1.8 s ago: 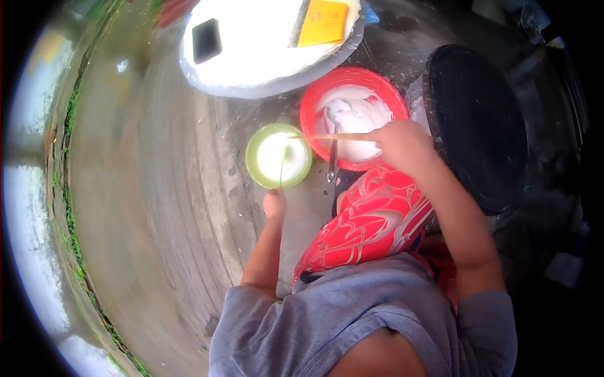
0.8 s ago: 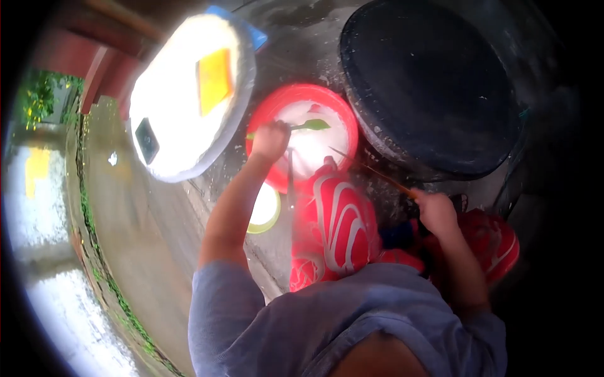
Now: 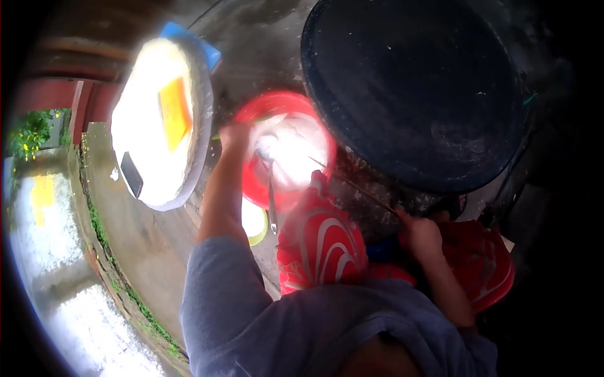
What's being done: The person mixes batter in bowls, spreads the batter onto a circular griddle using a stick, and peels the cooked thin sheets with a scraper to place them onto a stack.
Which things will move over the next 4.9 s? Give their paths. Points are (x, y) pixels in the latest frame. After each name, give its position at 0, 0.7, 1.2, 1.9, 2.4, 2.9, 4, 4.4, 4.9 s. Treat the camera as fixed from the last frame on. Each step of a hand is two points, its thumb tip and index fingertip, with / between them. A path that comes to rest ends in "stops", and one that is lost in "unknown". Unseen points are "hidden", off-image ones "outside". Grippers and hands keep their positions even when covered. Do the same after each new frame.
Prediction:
long wooden spreading stick: (366, 194) (363, 196) (359, 189) (355, 180) (349, 153) (346, 157) (340, 169) (345, 166) (349, 163)
green spatula: (257, 126) (252, 145) (249, 157) (275, 143) (311, 155) (298, 159) (291, 190) (283, 198) (296, 148)
left hand: (244, 132)/(241, 133) (250, 202)/(249, 205) (251, 169)/(250, 173) (266, 155)/(266, 156) (313, 166)/(314, 170) (304, 175)/(306, 179) (284, 207)/(283, 205) (271, 213)/(274, 207) (295, 168)/(295, 165)

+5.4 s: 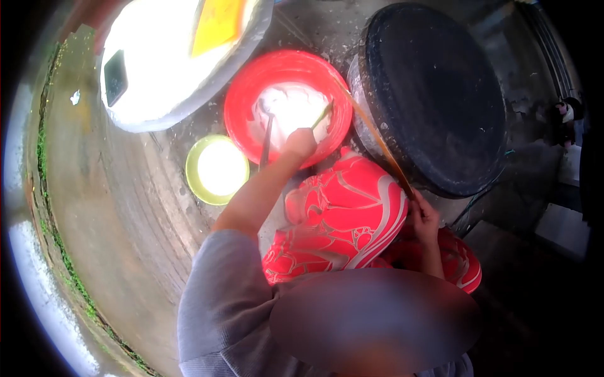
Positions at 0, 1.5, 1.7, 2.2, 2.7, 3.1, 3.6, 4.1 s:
long wooden spreading stick: (379, 139) (371, 140) (372, 140) (373, 145) (375, 148) (367, 145) (365, 145) (370, 144)
green spatula: (317, 123) (236, 113) (264, 143) (253, 129) (274, 148) (245, 127) (282, 85) (273, 99)
left hand: (309, 141)/(307, 138) (234, 129)/(231, 131) (249, 149)/(245, 149) (243, 143)/(238, 143) (256, 148)/(252, 147) (239, 134)/(233, 136) (266, 97)/(264, 96) (262, 117)/(260, 115)

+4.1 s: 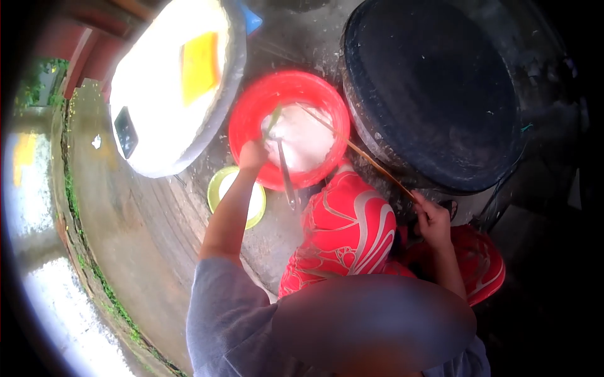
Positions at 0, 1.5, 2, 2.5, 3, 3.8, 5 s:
long wooden spreading stick: (366, 157) (359, 156) (357, 163) (351, 159) (382, 177) (383, 176) (401, 149)
green spatula: (270, 127) (224, 207) (255, 241) stops
metal ladle: (284, 170) (284, 170) (286, 168) (279, 151) (283, 161) (271, 160) (233, 157)
left hand: (264, 146)/(263, 144) (242, 221)/(245, 218) (278, 184)/(290, 192) (283, 163)/(285, 165) (273, 183)/(271, 183) (272, 177)/(270, 178) (212, 214)/(235, 217)
right hand: (419, 206)/(415, 191) (414, 209)/(410, 195) (411, 213)/(407, 200) (414, 216)/(412, 205) (419, 214)/(417, 203) (419, 216)/(418, 205) (433, 219)/(432, 207)

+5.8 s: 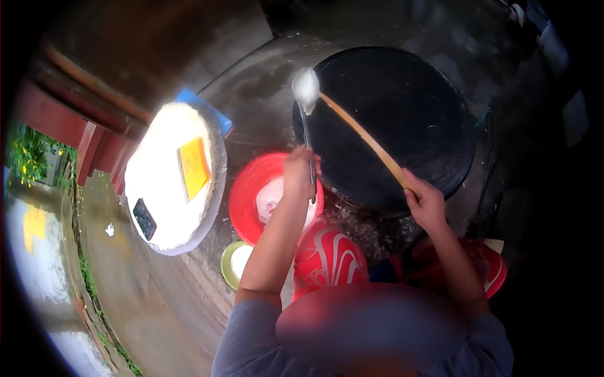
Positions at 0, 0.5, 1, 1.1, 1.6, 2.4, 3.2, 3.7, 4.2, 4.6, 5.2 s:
long wooden spreading stick: (372, 142) (357, 134) (366, 141) (356, 147) (342, 126) (371, 100) (362, 91) (393, 86) (380, 100) (410, 79) (406, 90)
metal ladle: (307, 137) (301, 140) (301, 110) (301, 99) (280, 92) hidden (276, 214) stops
left hand: (309, 149)/(315, 149) (311, 165)/(309, 156) (300, 122)/(307, 120) (297, 109)/(309, 104) (272, 118)/(289, 100) unknown
right hand: (409, 190)/(408, 169) (393, 172)/(387, 153) (409, 179)/(401, 159) (404, 179)/(392, 161) (376, 146)/(368, 129) (387, 125)/(384, 109) (383, 118)/(382, 101) (401, 117)/(403, 99) (399, 128)/(402, 108) (414, 110)/(417, 95) (415, 122)/(421, 106)

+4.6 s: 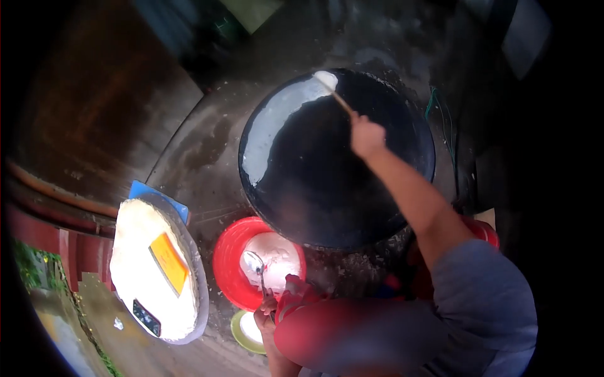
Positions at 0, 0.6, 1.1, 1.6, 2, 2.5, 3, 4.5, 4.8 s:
long wooden spreading stick: (343, 105) (342, 119) (382, 107) (382, 101) (358, 117) (363, 116) (332, 143) (326, 234) (319, 237)
metal ladle: (262, 285) (261, 285) (247, 286) (253, 286) (254, 286) (255, 289) (256, 290) (253, 301) (252, 305)
left hand: (269, 296)/(271, 290) (260, 295)/(262, 289) (242, 296)/(239, 297) (250, 293)/(246, 294) (252, 295)/(252, 294) (253, 295)/(257, 289) (256, 297)/(259, 292) (256, 308)/(262, 303) (255, 312)/(263, 307)
right hand: (357, 136)/(356, 118) (363, 148)/(364, 129) (412, 146)/(407, 135) (405, 126)/(397, 118) (385, 134)/(377, 129) (378, 137)/(372, 132) (368, 158)/(359, 149) (369, 256)/(362, 243) (341, 268)/(338, 251)

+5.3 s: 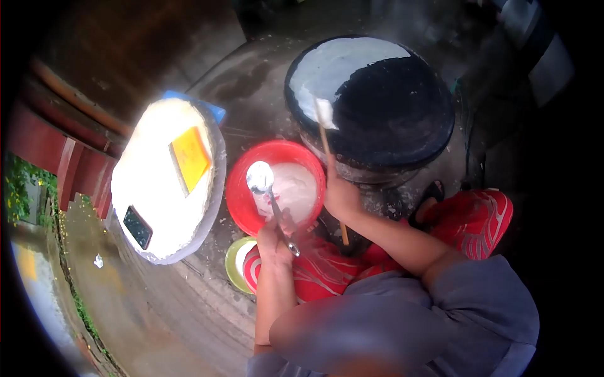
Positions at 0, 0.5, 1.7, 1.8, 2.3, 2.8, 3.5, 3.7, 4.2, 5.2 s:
long wooden spreading stick: (328, 156) (326, 155) (402, 162) (411, 163) (407, 176) (442, 154) (449, 102) (456, 103) (447, 81) (429, 82)
metal ladle: (274, 205) (277, 208) (283, 210) (284, 208) (292, 200) (294, 190) (293, 184) (295, 179) (291, 171) (291, 168)
left hand: (274, 213)/(286, 210) (277, 217)/(288, 213) (284, 214)/(289, 211) (285, 212)/(289, 209) (291, 203)/(293, 200) (292, 195)/(297, 190) (290, 187)/(295, 183) (293, 184)/(297, 180) (289, 178)/(293, 174) (288, 177)/(295, 173)
right hand: (327, 179)/(332, 152) (330, 184)/(337, 156) (404, 199)/(407, 172) (411, 202)/(413, 175) (423, 190)/(422, 172) (456, 175)/(454, 158) (463, 124)/(459, 110) (471, 125)/(466, 114) (459, 98)/(451, 86) (441, 100)/(436, 89)

